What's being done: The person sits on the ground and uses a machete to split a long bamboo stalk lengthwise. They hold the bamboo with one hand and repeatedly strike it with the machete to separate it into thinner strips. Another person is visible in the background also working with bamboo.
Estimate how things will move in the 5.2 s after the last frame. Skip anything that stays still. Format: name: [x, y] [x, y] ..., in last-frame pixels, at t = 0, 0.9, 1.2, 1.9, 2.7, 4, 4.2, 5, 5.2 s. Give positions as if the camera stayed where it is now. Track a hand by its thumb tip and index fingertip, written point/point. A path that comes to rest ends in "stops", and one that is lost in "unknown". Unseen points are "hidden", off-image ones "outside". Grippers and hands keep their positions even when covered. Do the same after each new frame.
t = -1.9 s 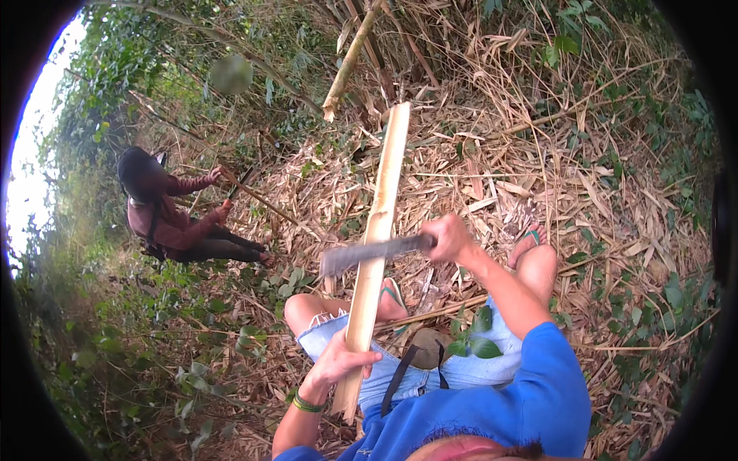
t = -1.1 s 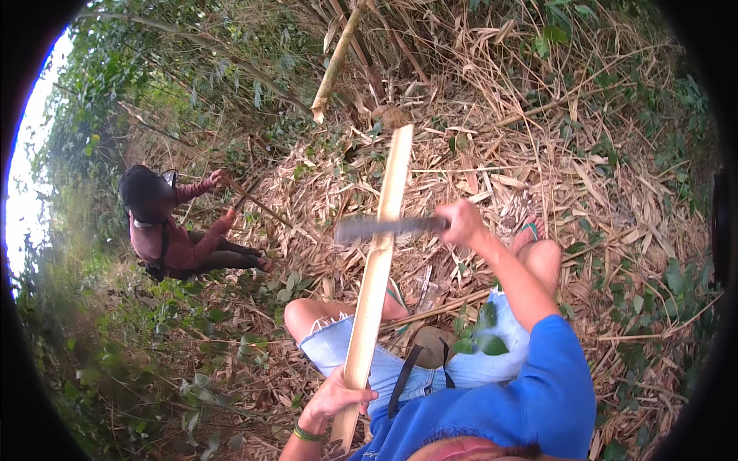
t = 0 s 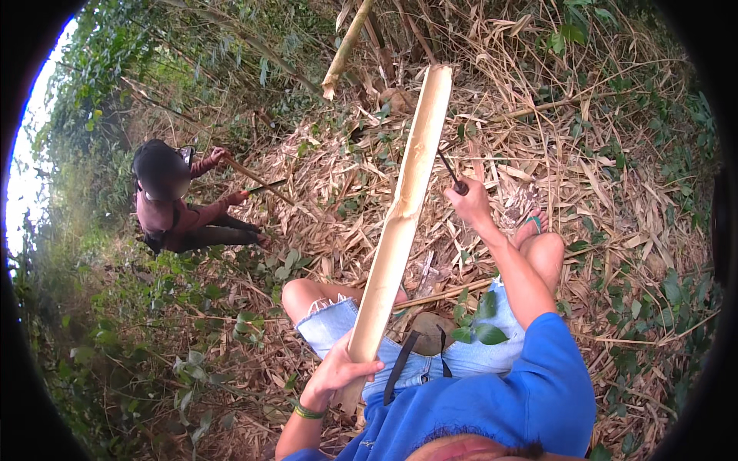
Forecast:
split bamboo piece: [395, 236] [385, 250] [389, 261] [383, 277] [409, 302] [379, 305] [373, 301] [371, 281] [377, 281]
machete: [451, 172] [394, 209] [407, 197] [405, 215] [483, 152] [442, 158] [432, 161] [379, 236] [384, 214]
left hand: [386, 366]/[378, 336] [388, 351]/[375, 324] [384, 369]/[372, 343] [372, 386]/[364, 357] [383, 381]/[385, 367] [388, 306]/[390, 309] [385, 299]/[388, 296] [389, 290]/[384, 282] [398, 309]/[394, 293]
right hand: [450, 190]/[460, 199] [439, 209]/[446, 214] [451, 203]/[454, 202] [449, 213]/[452, 215] [458, 182]/[461, 183] [437, 194]/[442, 197] [432, 204]/[440, 206] [415, 244]/[421, 242] [424, 224]/[432, 226]

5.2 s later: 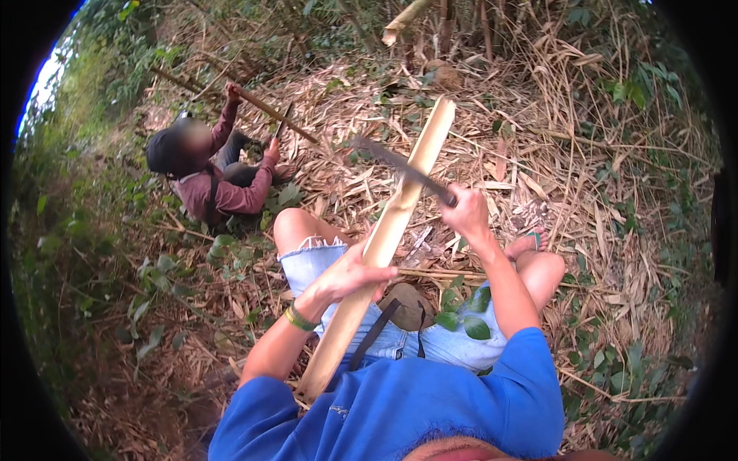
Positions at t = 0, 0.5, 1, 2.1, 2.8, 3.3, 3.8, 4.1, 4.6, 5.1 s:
split bamboo piece: [386, 236] [391, 252] [397, 252] [390, 248] [391, 251] [389, 254] [380, 236] [390, 238] [395, 240] [389, 248]
machete: [409, 172] [437, 160] [427, 191] [420, 189] [431, 180] [478, 139] [460, 158] [433, 173] [450, 155] [413, 188]
left hand: [399, 272]/[398, 254] [393, 304]/[395, 273] [407, 288]/[407, 255] [404, 283]/[402, 249] [396, 306]/[393, 273] [392, 305]/[393, 273] [390, 291]/[393, 264] [398, 290]/[397, 265] [399, 292]/[401, 264] [394, 304]/[395, 267]
right hand: [445, 197]/[452, 202] [462, 195]/[470, 203] [458, 209]/[466, 211] [459, 200]/[465, 204] [473, 197]/[476, 201] [484, 183]/[488, 187] [473, 191]/[476, 193] [461, 199]/[465, 201] [467, 195]/[469, 198] [456, 208]/[459, 211]

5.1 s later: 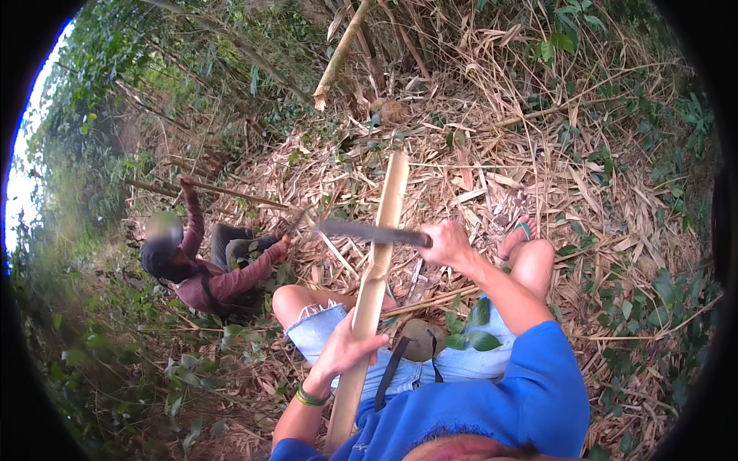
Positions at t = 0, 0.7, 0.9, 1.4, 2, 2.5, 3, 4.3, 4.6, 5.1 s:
split bamboo piece: [370, 296] [374, 314] [370, 310] [368, 293] [370, 306] [356, 290] [355, 283] [343, 287] [358, 291] [360, 292]
machete: [381, 234] [392, 226] [440, 166] [385, 215] [410, 194] [448, 149] [370, 229] [441, 149] [371, 225] [366, 238]
left hand: [390, 342]/[383, 310] [389, 356]/[381, 328] [383, 354]/[377, 334] [389, 329]/[385, 308] [386, 351]/[379, 321] [368, 329]/[363, 305] [378, 286]/[368, 270] [362, 349]/[352, 307] [370, 318]/[367, 288] [375, 322]/[357, 284]
right hand: [426, 236]/[430, 238] [437, 228]/[441, 228] [456, 200]/[458, 198] [421, 226]/[429, 231] [441, 216]/[443, 217] [446, 194]/[450, 200] [407, 249]/[414, 251] [455, 190]/[458, 194] [414, 240]/[419, 243] [411, 243]/[414, 243]

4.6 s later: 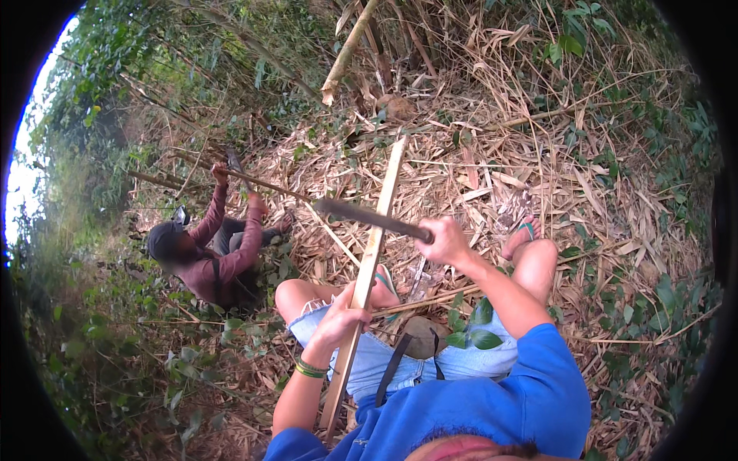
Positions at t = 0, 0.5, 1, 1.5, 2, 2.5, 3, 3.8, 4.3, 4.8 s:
split bamboo piece: [363, 286] [365, 287] [361, 295] [358, 294] [361, 300] [362, 293] [362, 270] [372, 287] [368, 293] [387, 289]
machete: [378, 220] [373, 233] [367, 251] [417, 193] [400, 188] [432, 168] [445, 168] [371, 255] [412, 197] [389, 213]
left hand: [375, 314]/[373, 283] [379, 318]/[363, 280] [373, 337]/[359, 299] [372, 334]/[358, 298] [376, 339]/[356, 307] [369, 350]/[355, 315] [353, 330]/[372, 309] [382, 327]/[377, 299] [381, 325]/[377, 322] [388, 341]/[383, 318]
right hand: [421, 236]/[426, 240] [418, 240]/[421, 239] [417, 239]/[421, 238] [436, 220]/[440, 224] [435, 216]/[436, 216] [453, 200]/[454, 202] [434, 209]/[438, 216] [423, 238]/[425, 235] [430, 223]/[433, 227] [435, 227]/[437, 226]

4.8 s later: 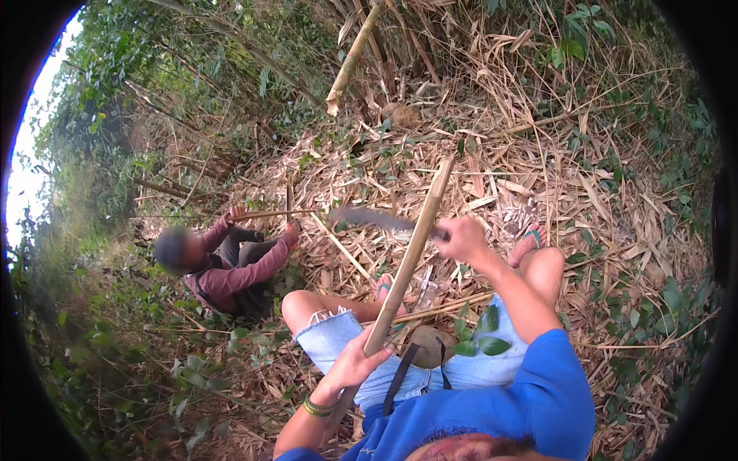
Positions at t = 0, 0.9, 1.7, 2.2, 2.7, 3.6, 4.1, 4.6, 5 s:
split bamboo piece: [393, 300] [377, 304] [380, 311] [378, 310] [383, 304] [369, 306] [394, 307] [402, 303] [381, 293]
machete: [394, 224] [406, 198] [448, 157] [443, 161] [469, 205] [400, 219] [449, 169] [440, 178] [375, 282]
left hand: [395, 352]/[390, 329] [383, 331]/[367, 296] [380, 354]/[368, 321] [379, 350]/[367, 318] [390, 350]/[386, 328] [369, 345]/[353, 316] [384, 346]/[402, 332] [414, 334]/[396, 303] [390, 313]/[391, 287]
right hand: [441, 236]/[443, 236] [438, 233]/[443, 234] [466, 200]/[468, 205] [465, 202]/[467, 205] [457, 214]/[463, 223] [448, 226]/[449, 225] [439, 212]/[438, 224] [434, 217]/[441, 228] [419, 270]/[429, 267]

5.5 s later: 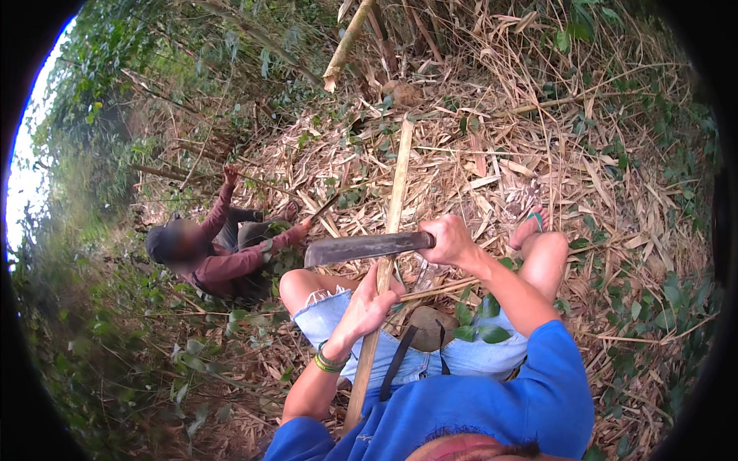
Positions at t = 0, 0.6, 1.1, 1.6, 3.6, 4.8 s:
split bamboo piece: [384, 274] [376, 303] [375, 279] [377, 294] [378, 292] [369, 289]
machete: [376, 245] [463, 143] [369, 247] [459, 176] [381, 217] [362, 246]
left hand: [394, 294]/[391, 262] [378, 347]/[378, 316] [385, 297]/[374, 271] [385, 333]/[391, 300] [383, 325]/[381, 283] [377, 304]/[380, 269]
right hand: [419, 240]/[429, 242] [471, 178]/[474, 183] [410, 245]/[419, 241] [451, 194]/[455, 201] [421, 221]/[426, 223] [403, 249]/[412, 249]

